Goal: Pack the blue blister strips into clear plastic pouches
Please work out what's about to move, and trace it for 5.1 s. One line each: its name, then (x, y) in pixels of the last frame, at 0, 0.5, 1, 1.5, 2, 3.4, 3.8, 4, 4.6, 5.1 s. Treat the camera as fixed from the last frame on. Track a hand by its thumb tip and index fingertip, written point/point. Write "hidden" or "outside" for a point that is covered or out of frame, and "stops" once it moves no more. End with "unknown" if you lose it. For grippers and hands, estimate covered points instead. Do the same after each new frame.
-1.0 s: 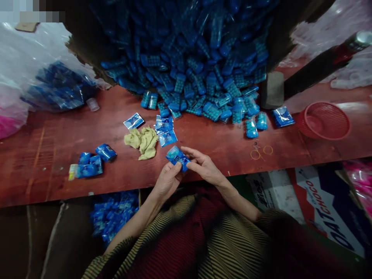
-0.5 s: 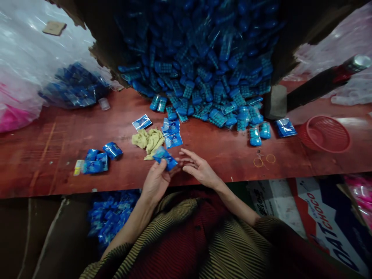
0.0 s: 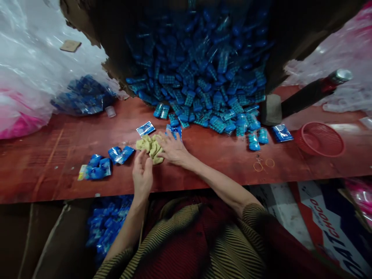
empty blue printed plastic pouch: (177, 145) (177, 146) (177, 147) (179, 154) (174, 162) (171, 164) (177, 158) (179, 158) (180, 158) (178, 153)
left hand: (150, 158)/(146, 150) (164, 151)/(155, 141) (160, 151)/(155, 142) (169, 165)/(168, 160) (175, 159)/(175, 161) (172, 162)/(172, 161) (181, 156)/(179, 157) (184, 154)/(184, 156) (181, 155)/(180, 159) (178, 151)/(177, 155)
right hand: (159, 155)/(155, 139) (170, 149)/(167, 138) (180, 161)/(177, 152) (182, 161)/(180, 162) (180, 160)/(177, 157) (176, 157)/(176, 154) (181, 155)/(182, 160) (185, 152)/(187, 159) (155, 119)/(151, 115) (178, 126)/(175, 121)

